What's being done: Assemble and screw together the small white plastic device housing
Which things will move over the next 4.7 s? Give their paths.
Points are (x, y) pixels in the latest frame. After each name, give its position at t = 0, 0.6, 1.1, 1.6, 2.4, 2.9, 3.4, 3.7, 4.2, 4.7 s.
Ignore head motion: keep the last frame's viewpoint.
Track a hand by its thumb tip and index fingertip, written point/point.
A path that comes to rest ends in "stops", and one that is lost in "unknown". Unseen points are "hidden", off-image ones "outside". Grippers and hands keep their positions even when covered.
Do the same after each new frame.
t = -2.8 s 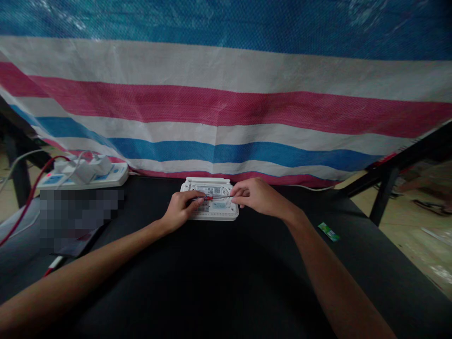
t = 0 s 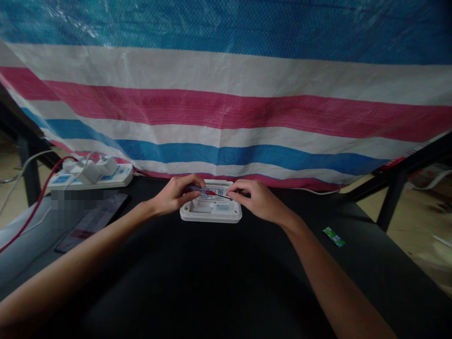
screwdriver with translucent purple and red handle: (207, 192) (203, 190) (204, 188) (203, 188) (200, 187) stops
left hand: (201, 193)/(204, 189) (199, 190)/(201, 188) (204, 186)/(204, 185) (203, 185)/(201, 184) (199, 181)/(199, 184) stops
right hand: (227, 194)/(224, 197) (221, 203)/(219, 203) (220, 204)/(222, 212) (225, 200)/(225, 201) (224, 200)/(225, 204) (224, 201)/(222, 203) (222, 196)/(224, 205) (223, 196)/(223, 205) stops

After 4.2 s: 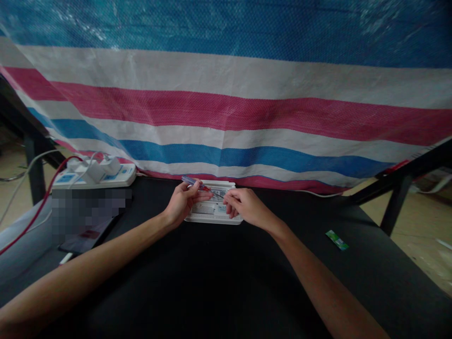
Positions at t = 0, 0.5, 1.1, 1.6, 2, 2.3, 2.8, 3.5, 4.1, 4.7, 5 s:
screwdriver with translucent purple and red handle: (201, 187) (201, 188) (202, 187) (202, 187) (206, 193) (210, 200) (208, 201) (218, 191) (229, 191) (234, 186) (233, 187)
left hand: (202, 183)/(201, 183) (201, 183)/(200, 183) (203, 182)/(201, 184) (203, 182)/(201, 184) (211, 185)/(208, 188) (217, 197)/(211, 205) (214, 188)/(213, 199) (213, 199)/(213, 201) (210, 184)/(213, 188) (214, 201)/(212, 200) (211, 199)/(210, 201)
right hand: (224, 197)/(224, 206) (222, 198)/(223, 206) (222, 199)/(221, 207) (222, 196)/(225, 206) (228, 186)/(227, 192) (227, 187)/(223, 181) (226, 188)/(225, 185) (238, 178)/(230, 181) (236, 181)/(222, 190) (242, 176)/(229, 185) (238, 179)/(228, 186)

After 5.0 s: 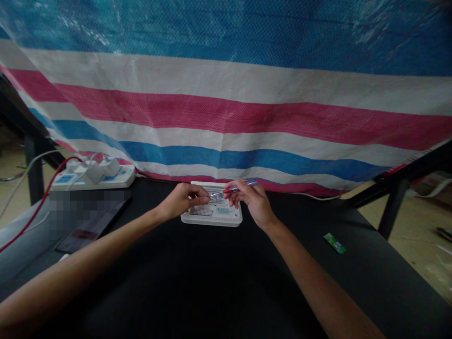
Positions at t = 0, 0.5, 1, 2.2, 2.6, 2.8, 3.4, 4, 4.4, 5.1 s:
screwdriver with translucent purple and red handle: (231, 189) (232, 190) (233, 190) (233, 192) (232, 192) (232, 193) (233, 195) (232, 193) (232, 193) (250, 183)
left hand: (210, 201)/(209, 203) (212, 199)/(211, 203) (213, 201)/(211, 206) (216, 204)/(212, 210) (216, 204)/(212, 210) (215, 206)/(212, 211) (215, 206)/(212, 211) (215, 206)/(213, 212) (215, 206)/(216, 207) (214, 213)/(220, 201)
right hand: (236, 181)/(226, 188) (237, 181)/(227, 188) (235, 182)/(227, 190) (233, 184)/(226, 192) (232, 183)/(225, 193) (232, 184)/(226, 194) (233, 184)/(226, 194) (232, 184)/(227, 195) (232, 184)/(227, 195) (248, 175)/(246, 190)

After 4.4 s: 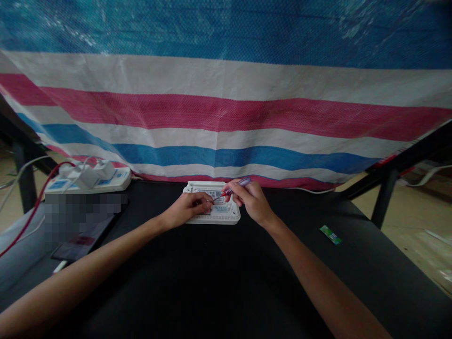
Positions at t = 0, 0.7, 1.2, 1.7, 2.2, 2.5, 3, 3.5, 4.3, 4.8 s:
screwdriver with translucent purple and red handle: (229, 191) (246, 181) (245, 182) (240, 182) (235, 180) stops
left hand: (212, 205)/(214, 206) (212, 211)/(217, 200) (212, 213)/(217, 200) (211, 213)/(217, 201) (211, 214)/(216, 201) (212, 214)/(217, 202) (211, 214)/(216, 201) (215, 222)/(216, 201) unknown
right hand: (228, 182)/(224, 193) (244, 172)/(242, 188) (242, 173)/(241, 187) (235, 176)/(236, 188) (233, 181)/(232, 182) (235, 180)/(235, 179) (233, 176)/(230, 177) (232, 180)/(230, 179) (234, 181)/(231, 177) (234, 177)/(235, 177)

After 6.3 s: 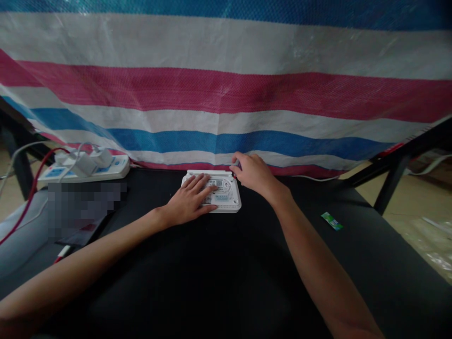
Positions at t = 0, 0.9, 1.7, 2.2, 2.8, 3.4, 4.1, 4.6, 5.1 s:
right hand: (232, 166)/(232, 164) (234, 162)/(236, 164) (239, 149)/(241, 162) (242, 145)/(240, 159) (236, 158)/(238, 160) (234, 159)/(231, 167) (240, 146)/(237, 163) (241, 151)/(243, 162) (244, 150)/(242, 161)

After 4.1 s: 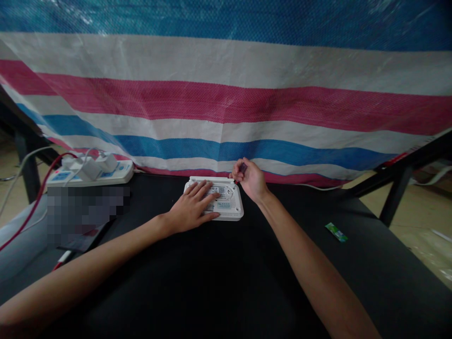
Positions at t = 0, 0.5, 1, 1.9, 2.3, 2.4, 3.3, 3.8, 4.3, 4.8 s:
right hand: (243, 154)/(240, 171) (244, 159)/(246, 170) (247, 158)/(245, 169) (241, 165)/(242, 170) (243, 158)/(245, 167) (245, 156)/(244, 167) (242, 163)/(240, 170) (238, 166)/(242, 169) stops

